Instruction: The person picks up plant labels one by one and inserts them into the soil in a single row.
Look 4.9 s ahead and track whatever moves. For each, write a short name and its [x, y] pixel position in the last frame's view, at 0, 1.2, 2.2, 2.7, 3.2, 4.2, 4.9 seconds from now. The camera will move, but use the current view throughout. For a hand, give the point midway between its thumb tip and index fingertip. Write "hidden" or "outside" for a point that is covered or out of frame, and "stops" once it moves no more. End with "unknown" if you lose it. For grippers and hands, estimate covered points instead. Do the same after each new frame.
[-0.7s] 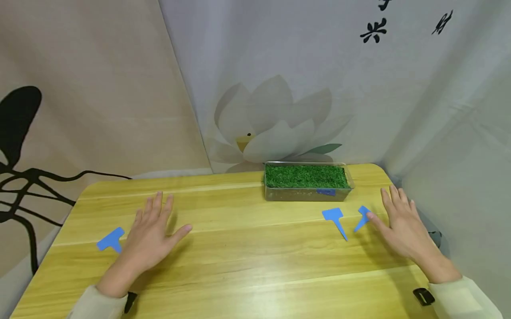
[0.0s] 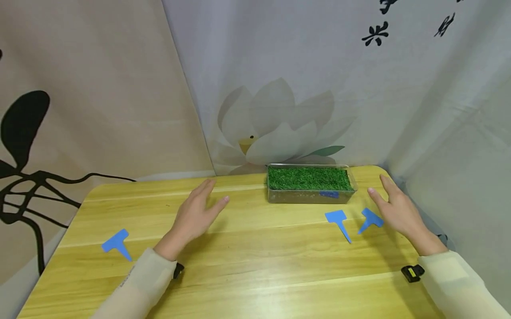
clear tray of soil and artificial grass: [310, 183] [310, 182] [306, 183] [306, 183] [301, 184] [290, 189] [284, 193]
left hand: [218, 187] [264, 180] [264, 182] [264, 182] [258, 184] [246, 192] [240, 197]
right hand: [373, 181] [352, 178] [347, 180] [347, 179] [342, 181] [331, 186] [326, 190]

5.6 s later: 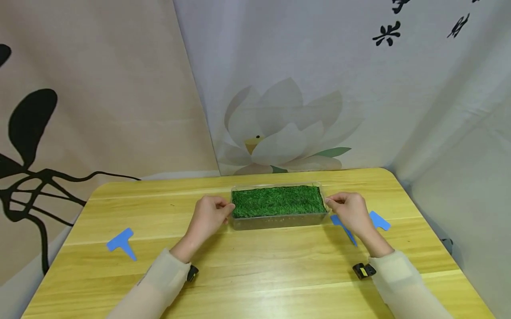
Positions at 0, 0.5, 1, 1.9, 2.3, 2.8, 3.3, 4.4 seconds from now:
clear tray of soil and artificial grass: [278, 204] [276, 208] [274, 212] [272, 218] [271, 222] [270, 226] [269, 231] [269, 237]
left hand: [230, 209] [227, 215] [224, 219] [222, 225] [219, 230] [218, 235] [217, 240] [215, 247]
right hand: [322, 200] [320, 205] [319, 209] [318, 215] [318, 219] [318, 223] [318, 229] [319, 235]

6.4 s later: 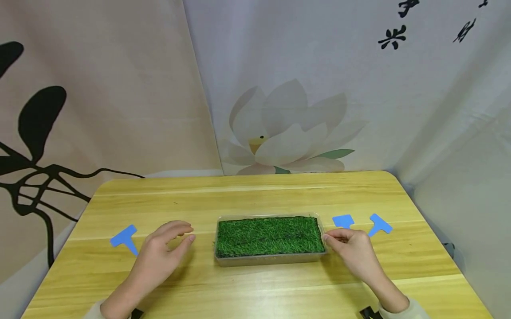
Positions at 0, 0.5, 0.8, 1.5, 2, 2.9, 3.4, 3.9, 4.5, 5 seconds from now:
blue T-shaped plant label: [125, 237] [125, 237] [125, 237] [125, 237] [125, 238] [125, 237] [125, 238] [120, 240] [123, 231] [128, 226]
left hand: [192, 235] [160, 226] [141, 227] [121, 237] [123, 235] [124, 238] [120, 235] [112, 235] [116, 226] [120, 220]

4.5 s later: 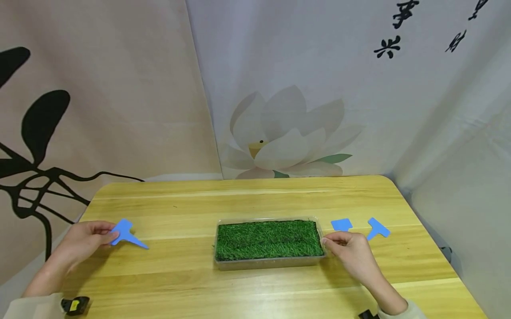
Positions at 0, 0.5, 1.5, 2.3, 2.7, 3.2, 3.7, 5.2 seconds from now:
blue T-shaped plant label: [124, 233] [129, 228] [147, 220] [169, 218] [180, 217] [192, 219] [207, 224] [229, 231]
left hand: [115, 229] [119, 223] [137, 219] [158, 218] [168, 218] [180, 220] [196, 225] [220, 230]

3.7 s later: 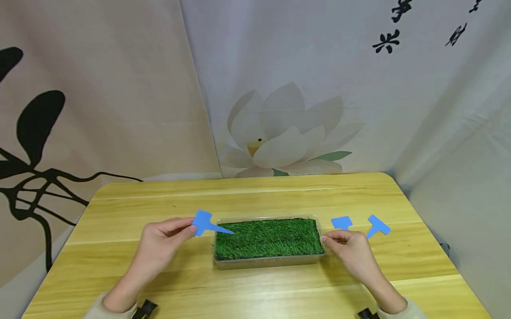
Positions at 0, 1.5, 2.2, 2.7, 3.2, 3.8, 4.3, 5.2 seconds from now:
blue T-shaped plant label: [205, 224] [228, 231] [229, 233] [228, 234] [232, 235] [237, 237] stops
left hand: [195, 224] [219, 229] [221, 232] [219, 233] [224, 232] [229, 233] [231, 234] [232, 229]

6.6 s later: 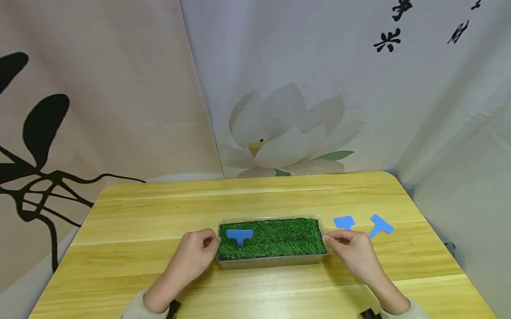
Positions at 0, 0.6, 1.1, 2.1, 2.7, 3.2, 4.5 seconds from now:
blue T-shaped plant label: [381, 225] [381, 225] [381, 225] [381, 225] [381, 224] [381, 223] [376, 211]
right hand: [321, 237] [342, 218] [369, 207] [377, 221] [375, 223] [376, 222] [372, 205]

